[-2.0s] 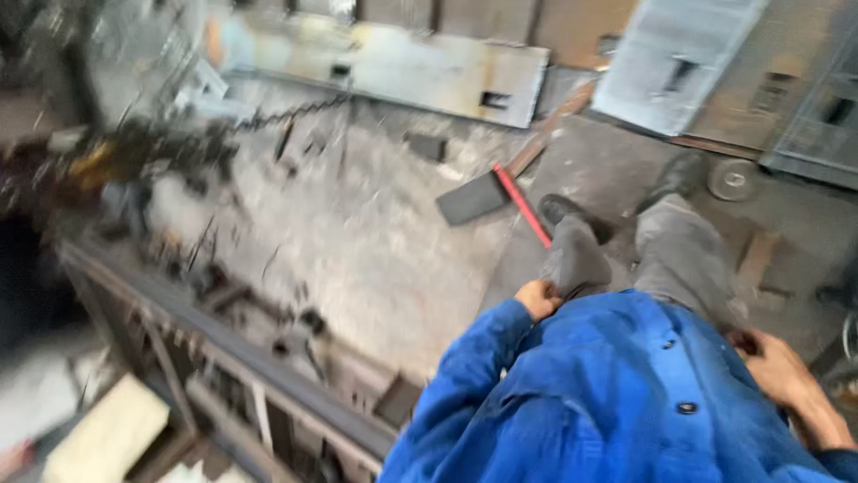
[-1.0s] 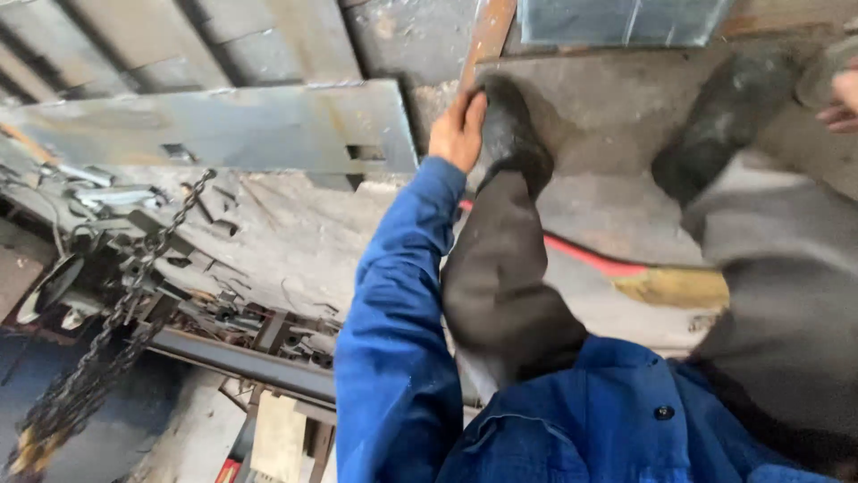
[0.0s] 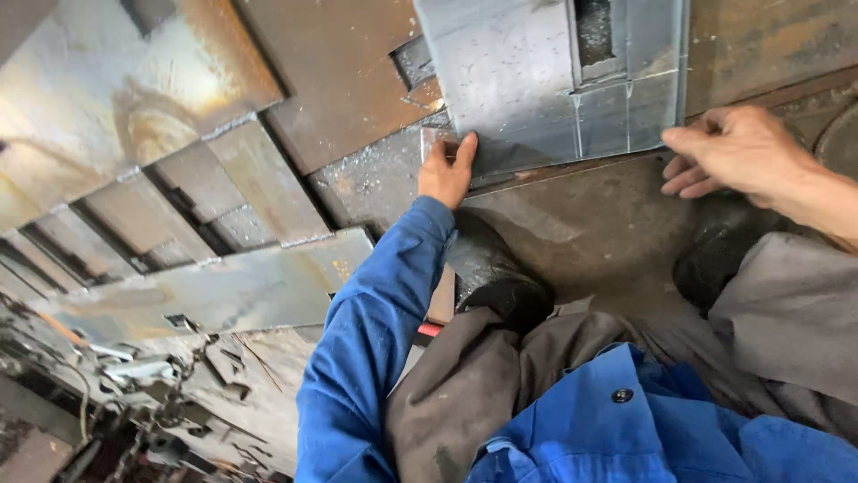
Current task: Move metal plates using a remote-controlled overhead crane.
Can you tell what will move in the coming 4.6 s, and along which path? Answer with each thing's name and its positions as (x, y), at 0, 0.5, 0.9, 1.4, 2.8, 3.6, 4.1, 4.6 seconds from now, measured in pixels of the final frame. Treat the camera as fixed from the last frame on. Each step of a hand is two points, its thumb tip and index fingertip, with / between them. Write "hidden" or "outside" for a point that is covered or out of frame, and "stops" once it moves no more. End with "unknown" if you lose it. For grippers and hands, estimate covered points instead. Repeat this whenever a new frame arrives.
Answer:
long silver steel plate with square cutouts: (556, 81) (564, 32) outside outside outside (523, 6) outside outside
left hand: (470, 137)/(456, 147) (456, 111)/(446, 120) (455, 104)/(444, 126) (433, 105)/(428, 132) (441, 93)/(440, 123) (467, 89)/(448, 112) (462, 106)/(440, 114) (450, 122)/(434, 137)
right hand: (674, 130)/(684, 137) (626, 178)/(628, 172) (590, 116)/(604, 57) (576, 105)/(601, 68) (586, 118)/(602, 79) (609, 101)/(628, 61) (599, 93)/(618, 54) (655, 142)/(674, 98)

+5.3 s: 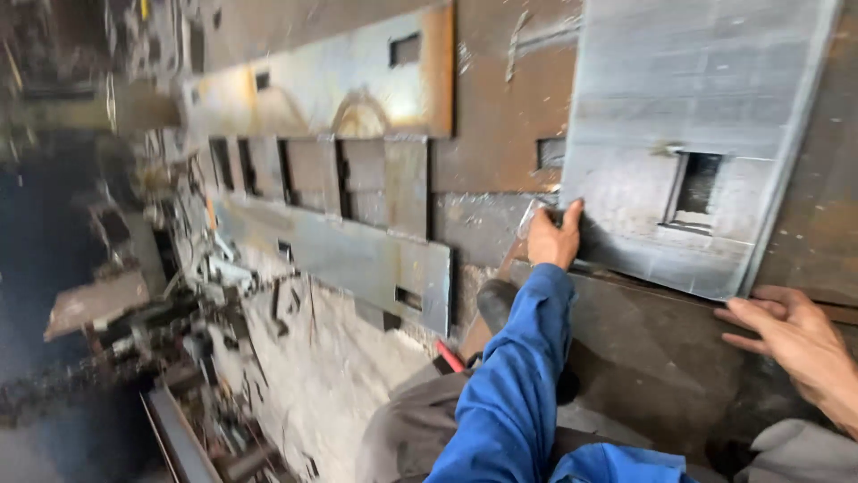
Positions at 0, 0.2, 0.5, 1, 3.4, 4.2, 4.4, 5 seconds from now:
long silver steel plate with square cutouts: (684, 121) (681, 134) (644, 149) (637, 186) (665, 195) (682, 104) (678, 105) (688, 73)
left hand: (574, 203)/(547, 212) (576, 203)/(553, 217) (581, 198)/(558, 211) (585, 198)/(563, 212) (488, 335)/(485, 312) (548, 234)/(560, 236) (550, 230)/(584, 239) (541, 237)/(585, 224)
right hand: (728, 302)/(761, 293) (738, 298)/(769, 289) (751, 292)/(774, 281) (781, 303)/(776, 311) (790, 278)/(793, 284) (748, 311)/(765, 296) (743, 301)/(751, 290) (729, 280)/(699, 281)

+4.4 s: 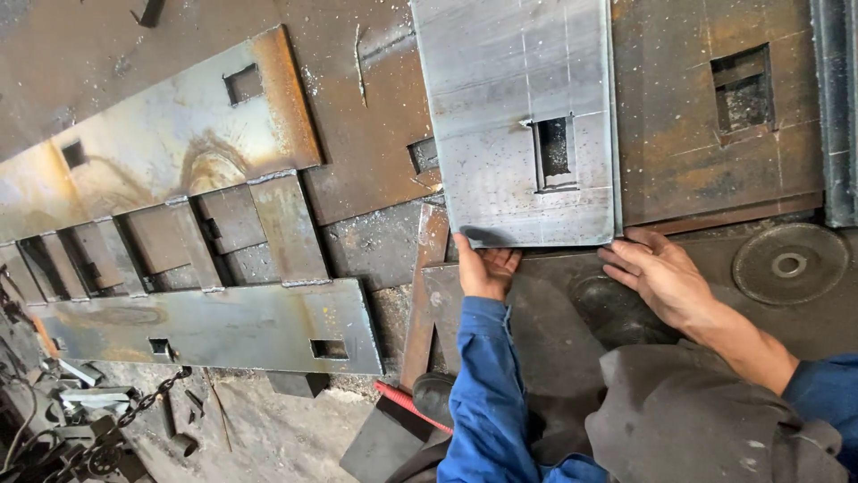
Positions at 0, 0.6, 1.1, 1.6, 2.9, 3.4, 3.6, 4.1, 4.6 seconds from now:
long silver steel plate with square cutouts: (520, 101) (518, 72) (496, 43) (517, 64) (534, 65) (540, 38) (542, 46) (643, 131) (643, 131)
left hand: (455, 235)/(485, 234) (449, 243)/(482, 220) (448, 242)/(477, 224) (446, 236)/(478, 227) (476, 216)/(502, 215) (478, 244)/(503, 242) (532, 273)/(552, 274) (499, 291)/(505, 290) (467, 307)/(470, 294)
right hand: (622, 243)/(623, 233) (606, 230)/(585, 239) (594, 228)/(574, 233) (606, 234)/(595, 239) (596, 212)/(580, 211) (614, 250)/(585, 248) (700, 241)/(675, 250) (660, 307)/(708, 325) (570, 366)/(625, 355)

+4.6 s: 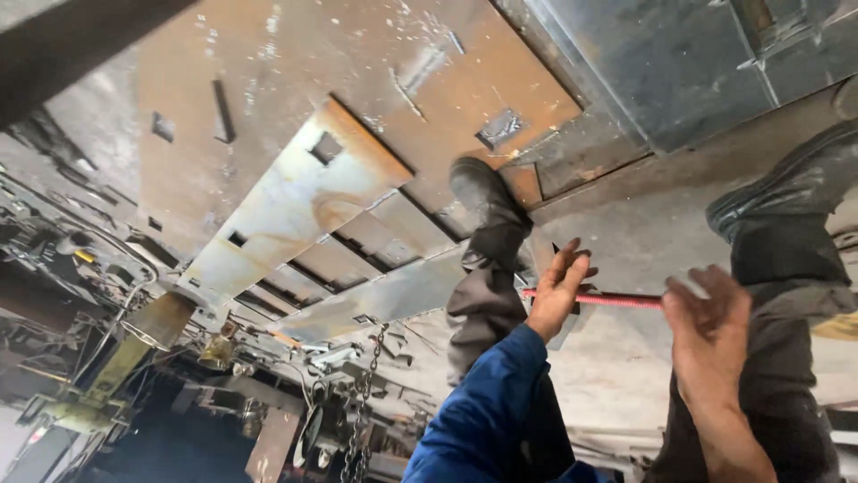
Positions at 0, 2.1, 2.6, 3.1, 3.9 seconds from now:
long-handled sledgehammer: (74, 47) hidden hidden hidden outside

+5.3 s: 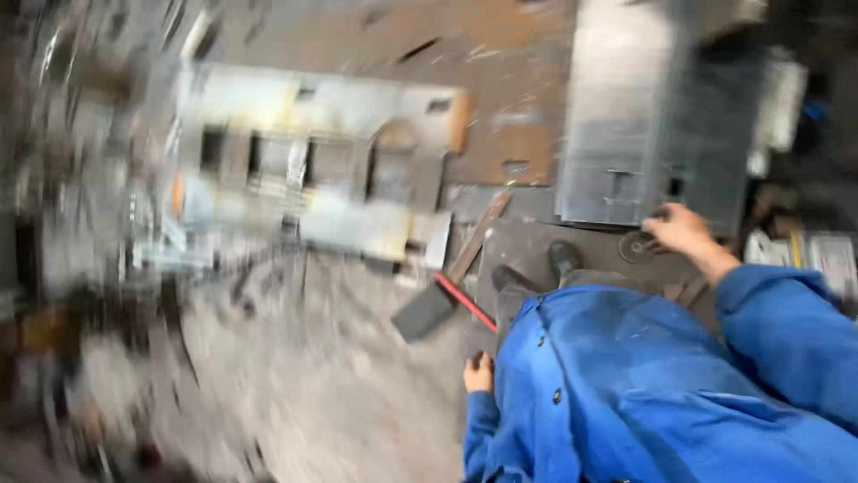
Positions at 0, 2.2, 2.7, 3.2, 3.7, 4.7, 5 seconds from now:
red crane remote control: hidden hidden hidden hidden outside (469, 112) (449, 59)
left hand: (487, 349)/(483, 345) (530, 111)/(519, 115) (502, 146)/(493, 152) outside/(533, 0) outside (428, 130)/(429, 124) (417, 68)/(412, 68)

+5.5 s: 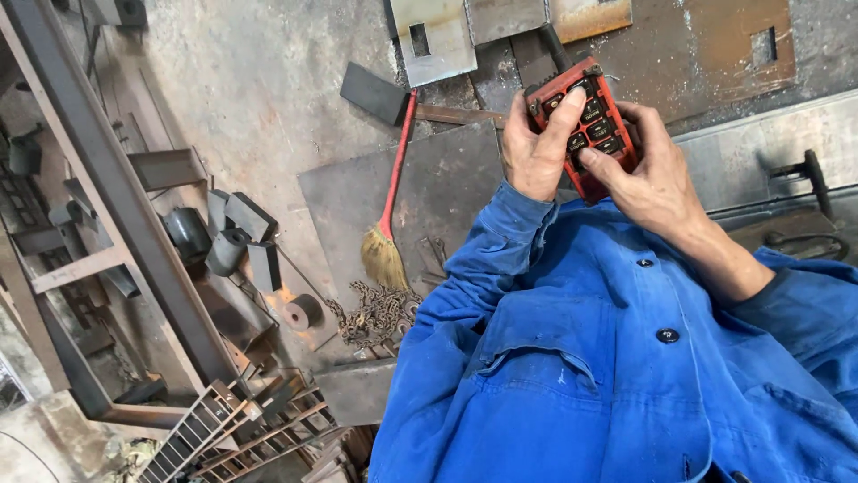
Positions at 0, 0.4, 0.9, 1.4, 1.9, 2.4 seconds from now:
red crane remote control: (585, 130) (610, 165) (617, 182) (619, 193) stops
left hand: (574, 99)/(565, 82) (612, 135)/(595, 126) (617, 147)/(602, 141) (620, 156)/(609, 150) (622, 156)/(617, 149) (620, 153)/(610, 149)
right hand: (585, 159)/(618, 107) (612, 181)/(639, 140) (616, 193)/(636, 160) (619, 205)/(635, 180) stops

